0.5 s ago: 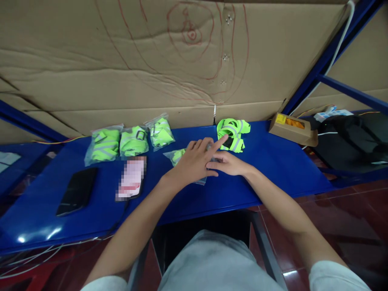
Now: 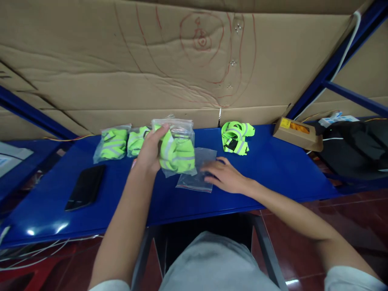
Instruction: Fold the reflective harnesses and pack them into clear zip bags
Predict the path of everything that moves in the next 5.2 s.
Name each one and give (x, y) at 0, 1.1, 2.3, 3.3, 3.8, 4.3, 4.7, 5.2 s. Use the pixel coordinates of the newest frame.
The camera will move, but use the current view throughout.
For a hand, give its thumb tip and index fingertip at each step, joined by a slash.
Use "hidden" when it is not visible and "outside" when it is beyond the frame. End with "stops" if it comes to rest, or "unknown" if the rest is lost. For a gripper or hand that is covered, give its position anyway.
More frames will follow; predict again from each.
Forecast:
folded neon reflective harness: (178, 154) (201, 168) (210, 182) (210, 177) (208, 170) (205, 171) (206, 173) (209, 179)
clear zip bag: (176, 146) (202, 165) (211, 181) (211, 176) (208, 168) (205, 169) (206, 170) (208, 177)
empty clear zip bag: (198, 171) (196, 146) stops
left hand: (176, 127)/(180, 129) (199, 144)/(201, 141) (199, 165)/(191, 163) (196, 161)/(197, 153) (200, 146)/(203, 148) (201, 148)/(204, 149) (203, 149)/(207, 150) (211, 156)/(212, 156)
right hand: (212, 167)/(205, 160) (218, 151)/(224, 152) (213, 153)/(213, 155) (215, 149)/(215, 151) (216, 148)/(218, 147) (217, 148)/(221, 151) (218, 150)/(220, 152) (215, 156)/(218, 158)

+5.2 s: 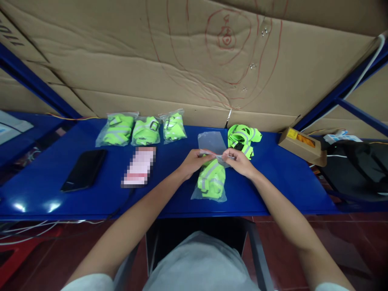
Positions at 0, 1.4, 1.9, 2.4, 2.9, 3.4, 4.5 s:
folded neon reflective harness: (212, 179) (212, 177) (208, 173) (205, 171) (203, 175) (205, 184) (186, 140)
clear zip bag: (211, 177) (211, 175) (207, 171) (204, 169) (203, 172) (203, 183) (187, 138)
empty clear zip bag: (212, 144) (212, 144) (212, 144) (212, 144) (212, 144) (212, 144) (215, 151)
left hand: (217, 156)/(217, 156) (213, 151)/(215, 154) (209, 145)/(212, 150) (209, 147)/(207, 150) (211, 152)/(208, 152) (216, 158)/(215, 161) (204, 165)/(209, 163)
right hand: (221, 157)/(223, 160) (223, 155)/(226, 159) (224, 153)/(232, 160) (224, 153)/(227, 160) (222, 156)/(224, 160) (217, 161)/(219, 162) (227, 154)/(225, 148)

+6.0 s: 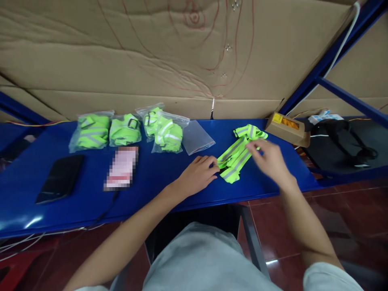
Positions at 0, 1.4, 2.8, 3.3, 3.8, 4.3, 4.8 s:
neon reflective harness with black buckle: (241, 152) (242, 154) (191, 160) (193, 162) (202, 170) (215, 183) (213, 186)
left hand: (215, 175)/(218, 173) (231, 187)/(231, 183) unknown
right hand: (245, 149)/(244, 146) (235, 202)/(233, 193) (346, 181)/(348, 184) (357, 154)/(354, 155) unknown

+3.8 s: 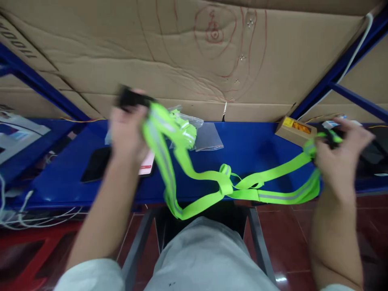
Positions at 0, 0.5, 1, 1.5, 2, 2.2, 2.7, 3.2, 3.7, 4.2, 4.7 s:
neon reflective harness with black buckle: (213, 167) (225, 178) (224, 180) (223, 179) (222, 179) (218, 176) (214, 153) (218, 143) (213, 172) (212, 178) (213, 168)

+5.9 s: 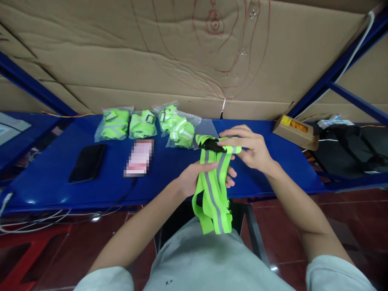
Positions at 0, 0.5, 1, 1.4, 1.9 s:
left hand: (221, 163)/(234, 163) (225, 157)/(232, 160) (219, 156)/(227, 159) (214, 158)/(230, 161) (223, 174)/(227, 161)
right hand: (228, 146)/(220, 145) (228, 153)/(221, 143) (233, 167)/(222, 144) (227, 155)/(218, 146) (224, 161)/(219, 142)

